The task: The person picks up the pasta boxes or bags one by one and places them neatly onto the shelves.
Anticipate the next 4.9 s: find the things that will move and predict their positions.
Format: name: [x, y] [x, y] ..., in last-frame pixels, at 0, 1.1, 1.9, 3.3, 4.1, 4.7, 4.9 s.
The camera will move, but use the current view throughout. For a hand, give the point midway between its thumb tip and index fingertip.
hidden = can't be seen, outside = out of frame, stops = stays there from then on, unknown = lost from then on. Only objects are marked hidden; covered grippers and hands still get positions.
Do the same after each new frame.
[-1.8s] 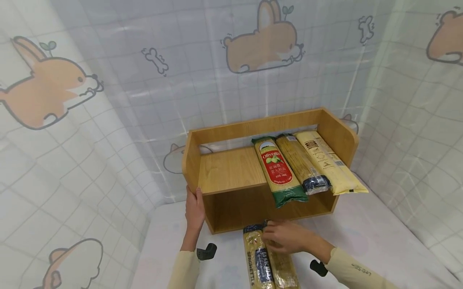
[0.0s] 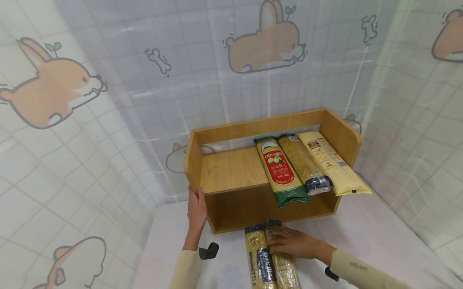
clear spaghetti bag with blue ends: [284, 261] [286, 260] [279, 259] [256, 217] [250, 203] [245, 190] [246, 184]
right hand: [271, 260] [276, 254] [271, 243] [255, 225] [248, 214] [242, 200] [244, 196]

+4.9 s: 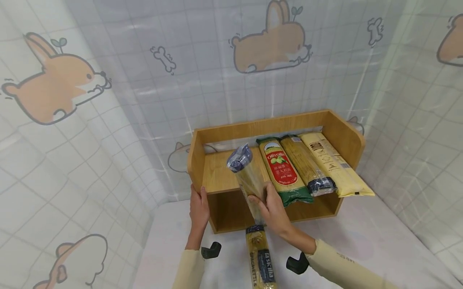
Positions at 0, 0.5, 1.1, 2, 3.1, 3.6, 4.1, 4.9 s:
clear spaghetti bag with blue ends: [250, 184] [250, 172] [254, 164] [255, 172] [253, 179] [253, 177] [255, 173] [256, 171]
right hand: [247, 195] [249, 186] [250, 173] [252, 164] [240, 177] [239, 180] [241, 174] [237, 177]

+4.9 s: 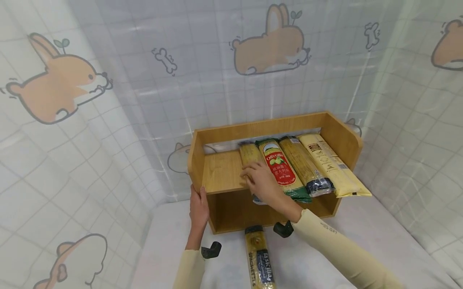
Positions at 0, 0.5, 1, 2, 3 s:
right hand: [237, 177] [229, 194] [223, 215] [242, 246] [247, 258]

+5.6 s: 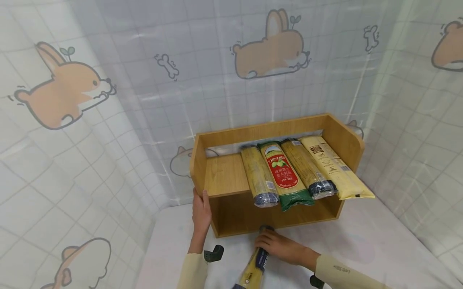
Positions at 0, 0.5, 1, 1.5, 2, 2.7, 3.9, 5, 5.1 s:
spaghetti bag with dark blue label: [255, 267] [246, 243] [242, 232] [235, 221] [232, 208] [228, 188] [239, 165] [238, 179] [239, 180]
right hand: [254, 252] [254, 238] [247, 236] [239, 226] [231, 218] [224, 202] [234, 174] [231, 166] [229, 167]

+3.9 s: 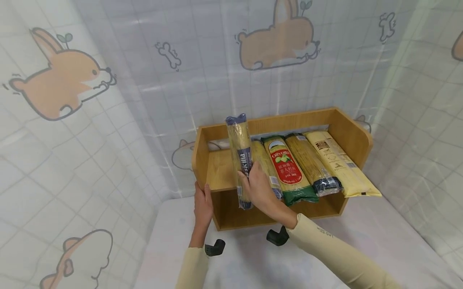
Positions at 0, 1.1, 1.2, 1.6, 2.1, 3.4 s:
spaghetti bag with dark blue label: [242, 161] [241, 175] [242, 176] [239, 178] [238, 178] [241, 175]
right hand: [237, 169] [234, 162] [231, 163] [225, 167] [224, 174] [228, 169]

